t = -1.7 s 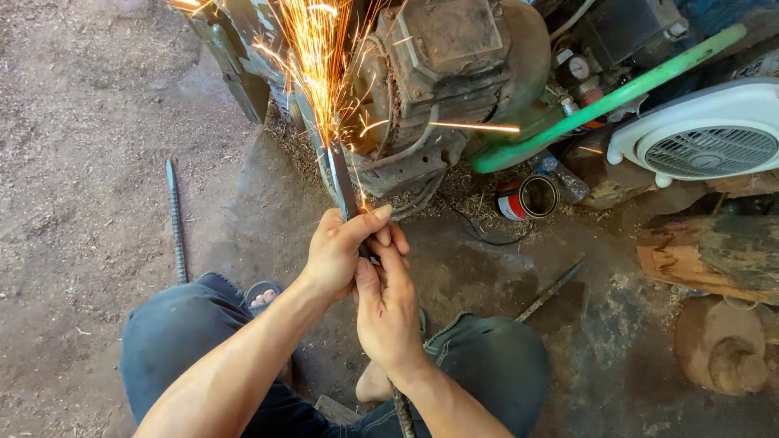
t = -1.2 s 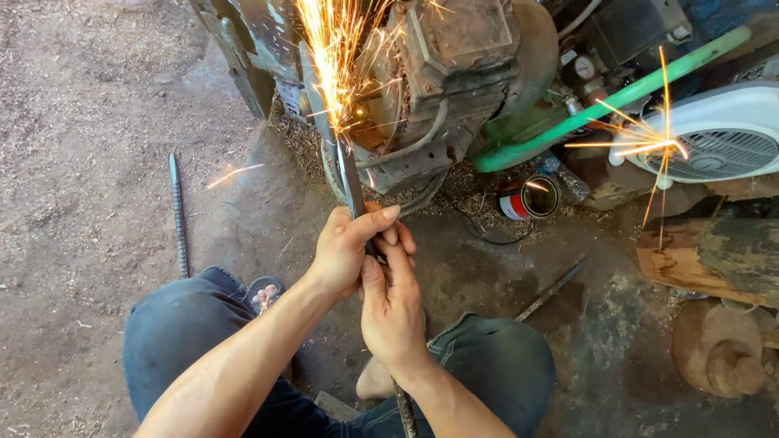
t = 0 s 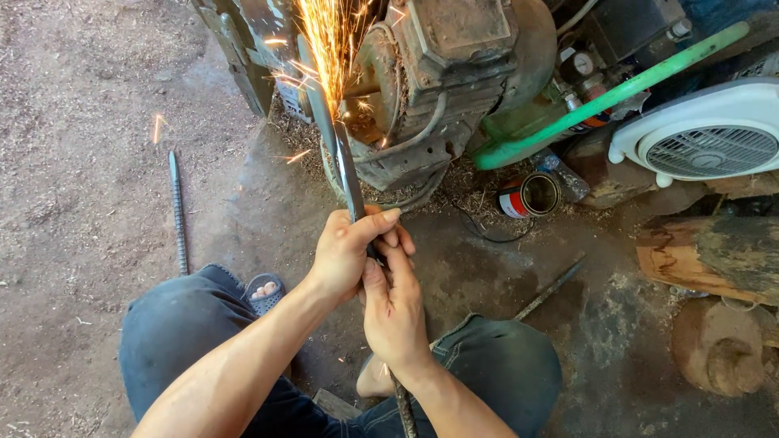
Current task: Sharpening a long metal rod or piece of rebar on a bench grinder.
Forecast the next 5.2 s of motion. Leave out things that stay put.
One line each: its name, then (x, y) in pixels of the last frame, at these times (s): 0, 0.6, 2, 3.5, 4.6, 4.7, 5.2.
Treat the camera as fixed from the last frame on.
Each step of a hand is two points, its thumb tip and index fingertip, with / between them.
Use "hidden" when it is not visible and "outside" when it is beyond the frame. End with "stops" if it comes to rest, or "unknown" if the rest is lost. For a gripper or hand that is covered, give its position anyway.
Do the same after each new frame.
steel rebar rod with flattened chisel tip: (371, 265) (373, 275) (369, 268) (369, 275) (396, 280) stops
left hand: (390, 211)/(387, 238) (397, 217)/(402, 246) (386, 215)/(389, 242) (385, 218)/(389, 243) (424, 260)/(416, 282) (426, 259)/(419, 280) (418, 262)/(427, 265)
right hand: (370, 260)/(371, 232) (382, 271)/(364, 256) (370, 261)/(357, 248) (367, 262)/(359, 243) (421, 295)/(388, 290) (425, 291)/(389, 295) (416, 289)/(387, 280)

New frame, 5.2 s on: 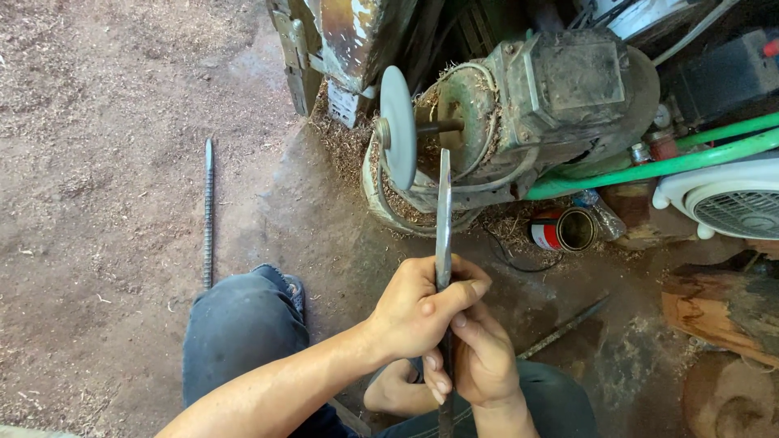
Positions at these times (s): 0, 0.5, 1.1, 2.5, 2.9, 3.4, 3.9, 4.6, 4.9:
steel rebar rod with flattened chisel tip: (444, 294) (428, 287) (424, 285) (436, 289) (434, 290) (426, 286) (450, 306) (419, 290) (418, 287)
left hand: (477, 286)/(481, 289) (466, 239)/(471, 266) (448, 250)/(464, 264) (460, 254)/(480, 263) (456, 243)/(477, 252) (450, 245)/(468, 252) (493, 302)/(480, 307) (455, 254)/(462, 274) (449, 253)/(457, 269)
right hand: (464, 311)/(433, 296) (437, 285)/(424, 266) (427, 281)/(419, 259) (441, 282)/(432, 263) (436, 272)/(426, 251) (431, 272)/(422, 255) (469, 326)/(437, 322) (429, 297)/(417, 275) (424, 291)/(414, 276)

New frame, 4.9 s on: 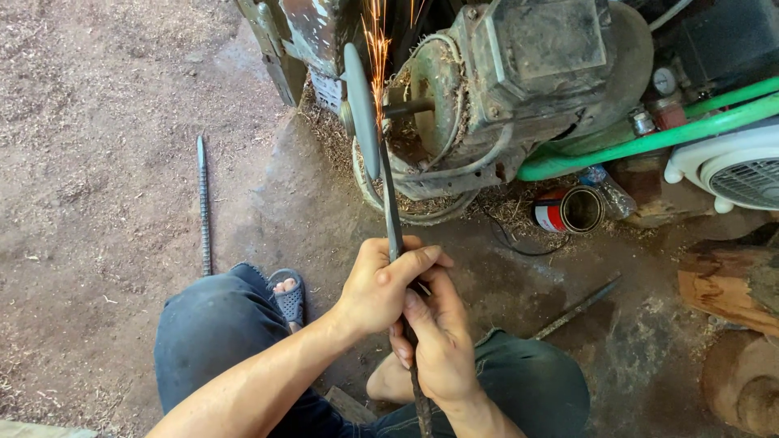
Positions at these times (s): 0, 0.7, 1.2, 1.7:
right hand: (408, 289)/(398, 273) (405, 283)/(397, 257) stops

